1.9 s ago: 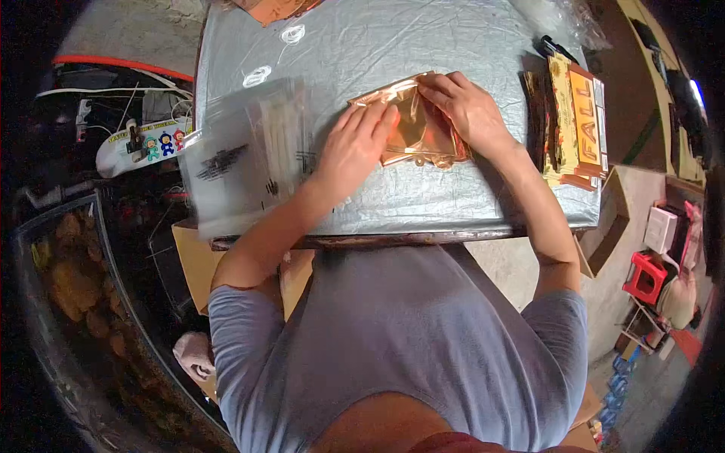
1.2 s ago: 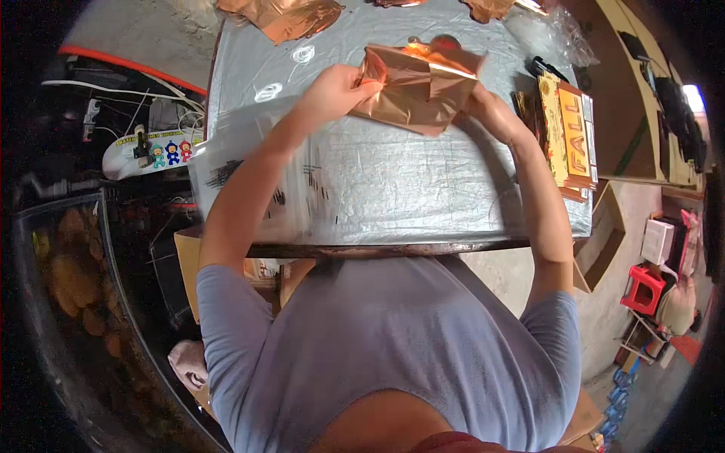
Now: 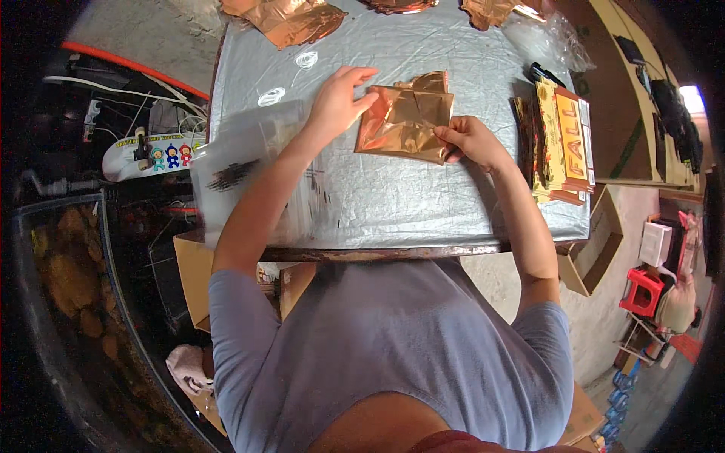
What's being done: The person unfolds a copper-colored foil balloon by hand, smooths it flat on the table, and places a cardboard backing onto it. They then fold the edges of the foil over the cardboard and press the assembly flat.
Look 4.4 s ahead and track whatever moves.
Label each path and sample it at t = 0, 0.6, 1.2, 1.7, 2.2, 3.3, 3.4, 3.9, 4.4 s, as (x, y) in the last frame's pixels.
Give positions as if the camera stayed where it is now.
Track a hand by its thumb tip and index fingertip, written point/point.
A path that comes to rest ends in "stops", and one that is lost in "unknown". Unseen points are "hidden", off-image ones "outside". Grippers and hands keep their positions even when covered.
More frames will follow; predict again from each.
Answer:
copper foil balloon: (406, 118) (405, 118) (407, 121) (408, 121) (423, 138) (420, 137) (420, 136) (414, 140) (410, 134)
left hand: (374, 92)/(373, 70) (384, 99)/(380, 91) (391, 107)/(387, 99) (415, 104)/(411, 95) (405, 181)/(410, 176) (362, 98)/(385, 97) (366, 88)/(391, 86) (392, 110)/(404, 90) (409, 175)/(416, 150)
right hand: (433, 128)/(439, 144) (434, 123)/(432, 129) (437, 121)/(438, 126) (440, 118)/(437, 125) (475, 108)/(469, 104) (449, 127)/(458, 122) (451, 126)/(461, 121) (460, 131)/(475, 129) (460, 60)/(446, 67)

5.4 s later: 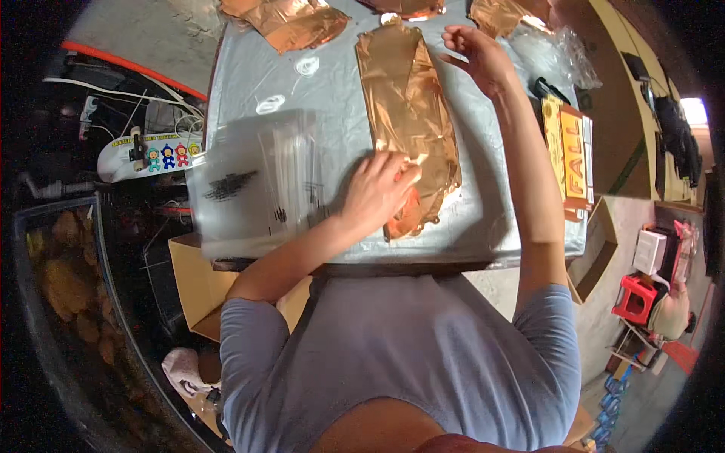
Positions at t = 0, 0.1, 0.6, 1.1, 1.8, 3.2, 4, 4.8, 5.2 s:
copper foil balloon: (410, 120) (410, 122) (409, 127) (395, 126) (396, 125) (393, 124) (394, 128) stops
left hand: (406, 188)/(414, 167) (402, 179)/(413, 157) (370, 191)/(375, 156) (340, 186)/(341, 157) (372, 223)/(356, 184) (376, 230)/(382, 202) (353, 208)/(361, 186) (349, 206)/(366, 183) (352, 206)/(367, 184)
right hand: (463, 28)/(446, 29) (473, 57)/(457, 57) (467, 167)/(460, 149) (448, 191)/(439, 167) (424, 198)/(404, 169) (409, 196)/(390, 172) (409, 202)/(386, 189) (461, 163)/(442, 140) (463, 186)/(446, 157)

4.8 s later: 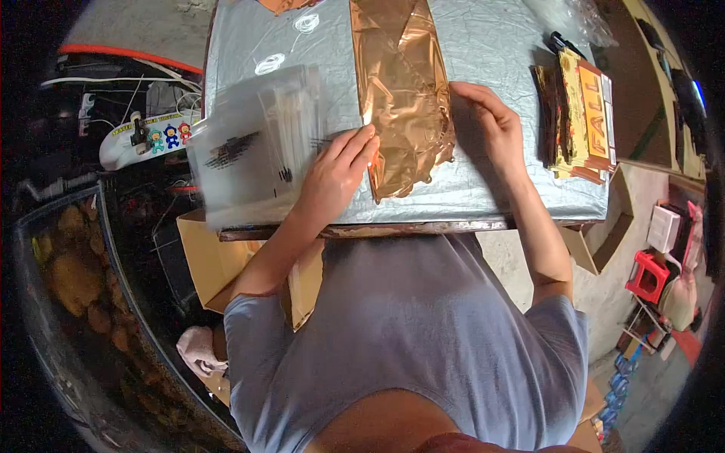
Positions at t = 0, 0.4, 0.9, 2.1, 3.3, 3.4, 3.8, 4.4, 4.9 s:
left hand: (359, 164)/(376, 138) (361, 164)/(376, 139) (360, 167)/(379, 138) (384, 179)/(389, 136) unknown
right hand: (476, 114)/(454, 90) (480, 139)/(459, 107) (445, 157)/(448, 114) (426, 160)/(448, 106) (394, 155)/(439, 102) (395, 154)/(439, 102) (400, 146)/(437, 102) (401, 146)/(435, 103) (403, 155)/(436, 108)

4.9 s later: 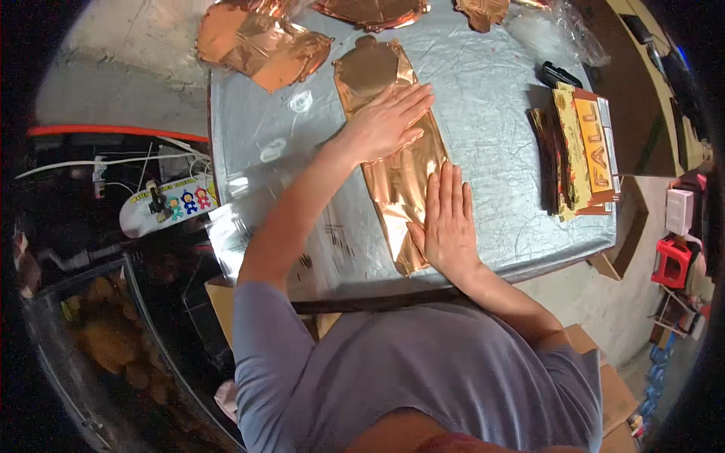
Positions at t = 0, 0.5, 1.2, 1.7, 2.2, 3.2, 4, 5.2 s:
left hand: (421, 132)/(432, 96) (421, 89)/(432, 59) (440, 144)/(432, 96) (405, 132)/(371, 93) (384, 106)/(344, 77) unknown

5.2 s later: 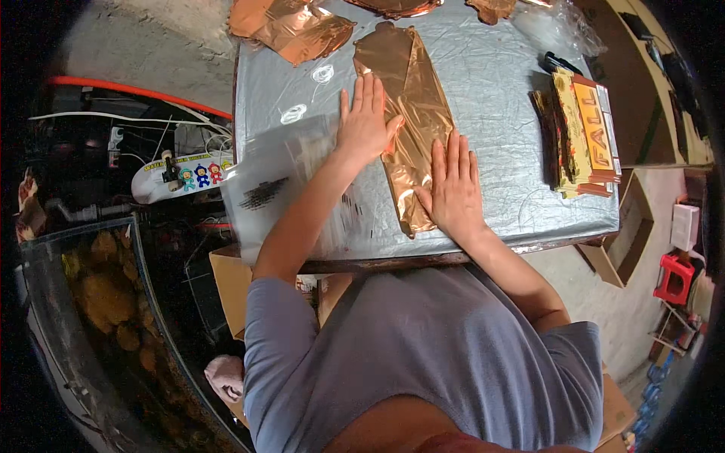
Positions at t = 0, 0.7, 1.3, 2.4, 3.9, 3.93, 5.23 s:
left hand: (400, 117)/(375, 79) (395, 89)/(368, 53) (416, 116)/(395, 75) (423, 143)/(396, 100) (428, 156)/(393, 115) (427, 155)/(393, 115) (422, 192)/(388, 148)

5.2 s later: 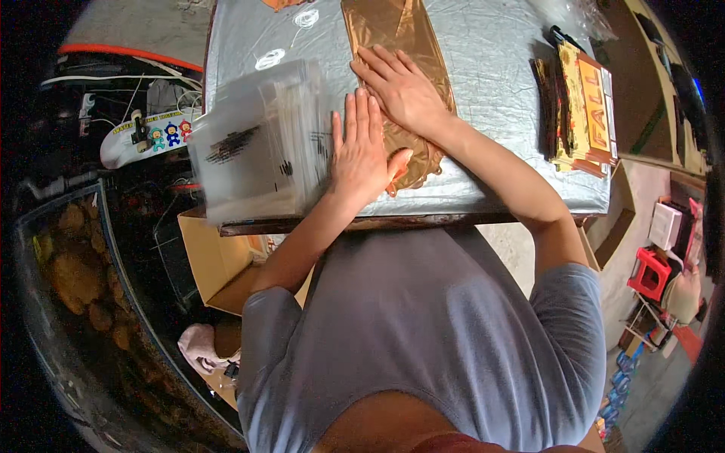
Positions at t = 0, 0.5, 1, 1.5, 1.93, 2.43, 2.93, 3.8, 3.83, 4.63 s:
copper foil balloon: (402, 82) (404, 81) (404, 79) (401, 76) (401, 77) (400, 77) (399, 75) (410, 68) (410, 68) (435, 69)
left hand: (406, 148)/(372, 98) (358, 135)/(369, 118) (364, 137)/(379, 123) (365, 133)/(382, 122) (364, 127)/(383, 117) (359, 128)/(372, 120) (353, 126)/(374, 111) (451, 159)/(453, 148) (453, 161)/(453, 150) (566, 182)/(572, 175)
right hand: (372, 91)/(357, 61) (472, 81)/(462, 71) (465, 69)/(455, 56) (463, 101)/(445, 67) (462, 99)/(440, 81) (455, 104)/(428, 83) (472, 113)/(450, 83) (474, 155)/(479, 124) (473, 155)/(479, 125) (571, 253)/(569, 258)

